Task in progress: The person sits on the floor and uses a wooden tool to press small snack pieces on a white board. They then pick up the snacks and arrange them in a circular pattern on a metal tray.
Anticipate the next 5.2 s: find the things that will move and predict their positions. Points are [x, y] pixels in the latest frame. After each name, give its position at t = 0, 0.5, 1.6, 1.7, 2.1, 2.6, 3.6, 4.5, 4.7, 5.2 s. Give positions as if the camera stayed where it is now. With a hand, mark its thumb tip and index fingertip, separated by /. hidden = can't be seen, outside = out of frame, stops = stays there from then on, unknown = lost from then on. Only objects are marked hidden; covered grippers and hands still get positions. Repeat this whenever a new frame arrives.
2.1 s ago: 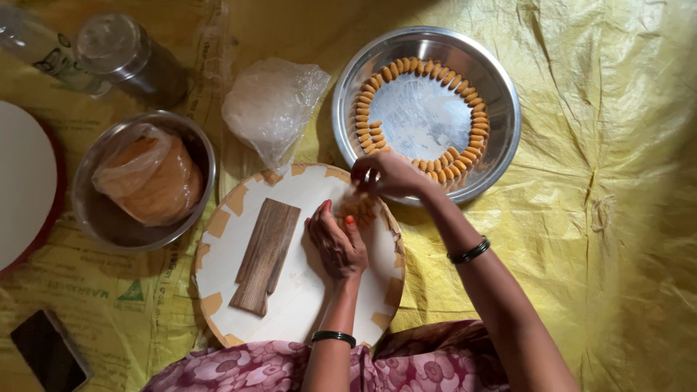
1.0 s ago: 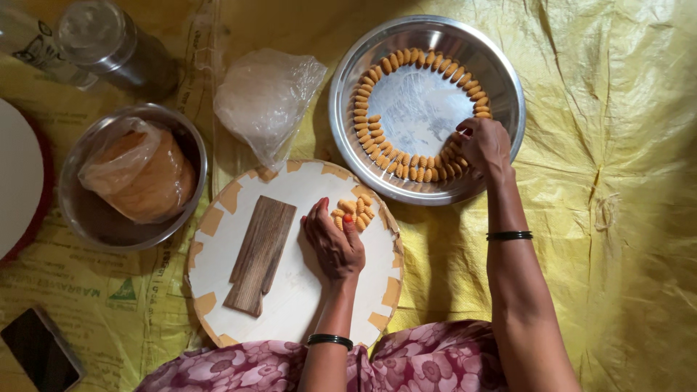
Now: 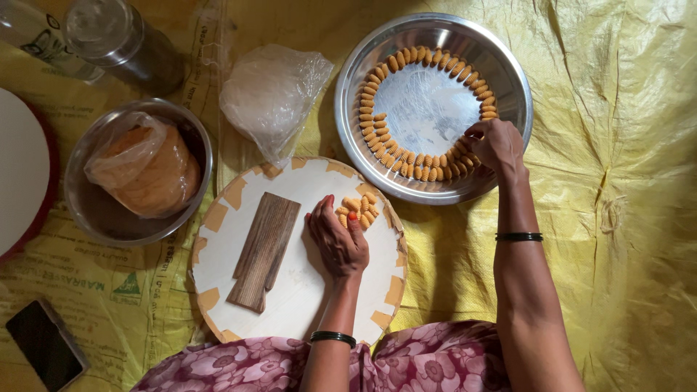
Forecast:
small orange snack piece: hidden hidden [365, 189] [389, 157] [467, 137] [464, 140] [456, 147] [456, 147] hidden hidden
small orange snack piece: hidden hidden hidden hidden hidden hidden hidden [343, 195] [386, 148] [476, 125]
right hand: [468, 139]/[468, 132] [466, 135]/[462, 128] [369, 184]/[365, 183] [384, 167]/[383, 164] [474, 127]/[466, 127] [471, 132]/[465, 127] [454, 127]/[448, 120] [350, 198]/[346, 192] [393, 148]/[385, 141] [473, 126]/[473, 117]

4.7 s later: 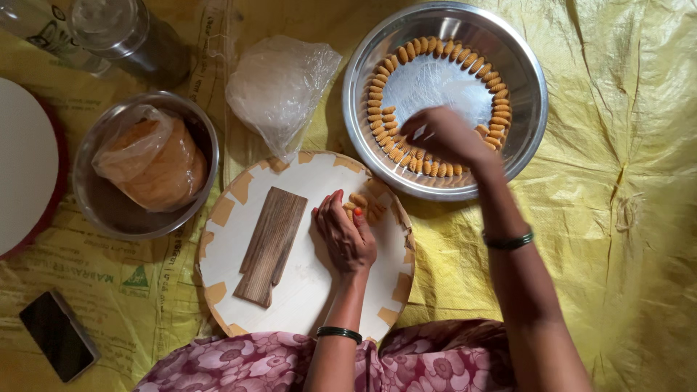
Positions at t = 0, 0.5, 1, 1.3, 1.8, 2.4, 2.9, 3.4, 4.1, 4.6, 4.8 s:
small orange snack piece: [402, 142] [496, 118] [491, 123] [489, 124] [488, 124] [484, 127] [484, 127] [484, 127] hidden hidden hidden
small orange snack piece: hidden hidden hidden hidden hidden hidden [357, 197] [391, 147] [506, 111] [494, 115] [493, 115]
right hand: [408, 142]/[401, 135] [492, 118]/[492, 110] [499, 119]/[490, 117] [493, 119]/[487, 117] [495, 122]/[485, 117] [483, 111]/[479, 103] [360, 198]/[365, 193] [393, 151]/[383, 145] [498, 108]/[498, 100] [502, 107]/[493, 109] [498, 109]/[492, 109]

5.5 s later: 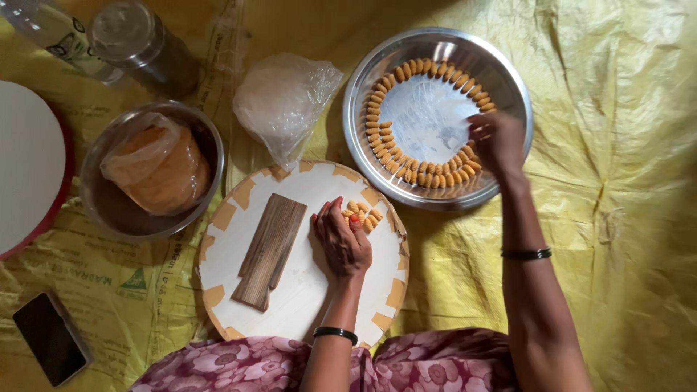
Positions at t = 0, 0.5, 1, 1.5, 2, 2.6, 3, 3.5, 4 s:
round steel tray: [437, 119] [434, 116] [454, 115] [394, 125] [226, 212] [230, 206] [248, 195] [257, 194] [259, 194]
left hand: [353, 216]/[340, 199] [352, 217]/[337, 200] [355, 220]/[339, 202] [282, 261]/[264, 243] [155, 325]/[177, 287] [216, 286]/[229, 272] [220, 282]/[229, 269] [216, 280]/[225, 268] [217, 276]/[226, 264]
right hand: [470, 129]/[466, 122] [464, 190]/[476, 195] [470, 184]/[479, 188] [437, 209]/[442, 214] [306, 259]/[308, 261] [288, 276]/[288, 278] [320, 267]/[326, 279] [365, 219]/[363, 207] [358, 221]/[357, 203]

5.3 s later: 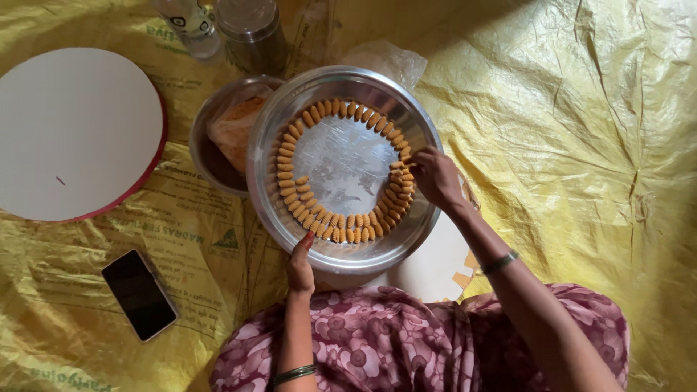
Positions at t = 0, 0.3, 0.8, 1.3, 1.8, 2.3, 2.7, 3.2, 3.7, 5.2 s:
round steel tray: [344, 170] [350, 170] [350, 158] [354, 154] [359, 152] stops
small orange snack piece: hidden hidden hidden [470, 190] [469, 165] [405, 141] [409, 141] [406, 142] [406, 141] hidden
left hand: [304, 241]/[310, 232] [308, 235]/[308, 226] [309, 220]/[303, 212] [315, 219]/[309, 212] [321, 225]/[320, 218] [327, 226]/[317, 216] [326, 225]/[320, 216] [328, 225]/[315, 214] [326, 226]/[314, 215] [326, 227]/[327, 223]
right hand: [411, 166]/[407, 165] [454, 196]/[451, 189] [460, 195]/[463, 180] [465, 192]/[466, 184] [469, 170]/[465, 156] [407, 138]/[405, 140] [411, 137]/[403, 137] [412, 138]/[407, 136] [416, 139]/[404, 139] [446, 141]/[442, 136]

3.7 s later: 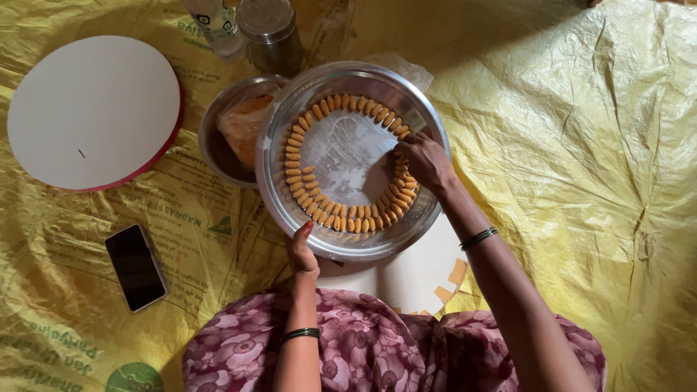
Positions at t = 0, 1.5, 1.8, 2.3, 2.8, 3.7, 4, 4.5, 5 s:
round steel tray: [353, 161] [358, 160] [357, 163] [359, 161] [355, 159] [306, 143] [324, 157] [328, 167] [329, 167]
small orange snack piece: hidden hidden hidden hidden hidden hidden hidden [447, 203] [449, 174]
left hand: [308, 226]/[300, 213] [313, 228]/[316, 224] [312, 232]/[313, 226] [314, 229]/[314, 223] [308, 228]/[313, 223] [258, 231]/[260, 223] [277, 236]/[275, 221] [277, 240]/[282, 236] [276, 233]/[283, 230]
right hand: [410, 152]/[398, 150] [437, 157]/[434, 152] [406, 142]/[401, 142] [410, 142]/[401, 142] [461, 168]/[457, 163] [414, 211]/[415, 196] [434, 206]/[427, 198] [442, 207]/[446, 203] [457, 174]/[448, 169]

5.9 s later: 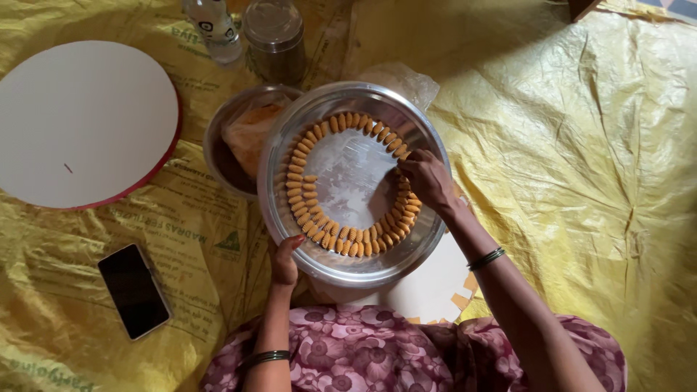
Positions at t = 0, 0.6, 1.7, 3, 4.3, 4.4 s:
round steel tray: [354, 184] [358, 183] [361, 172] [363, 177] stops
left hand: [295, 240]/[299, 233] [299, 238]/[304, 233] [302, 230]/[297, 214] [306, 229]/[307, 216] [310, 229]/[312, 223] [311, 228]/[315, 223]
right hand: [404, 169]/[397, 165] [413, 169]/[404, 170] [470, 208]/[471, 201] [406, 158]/[401, 156] [421, 159]/[415, 154] [432, 161]/[428, 159]

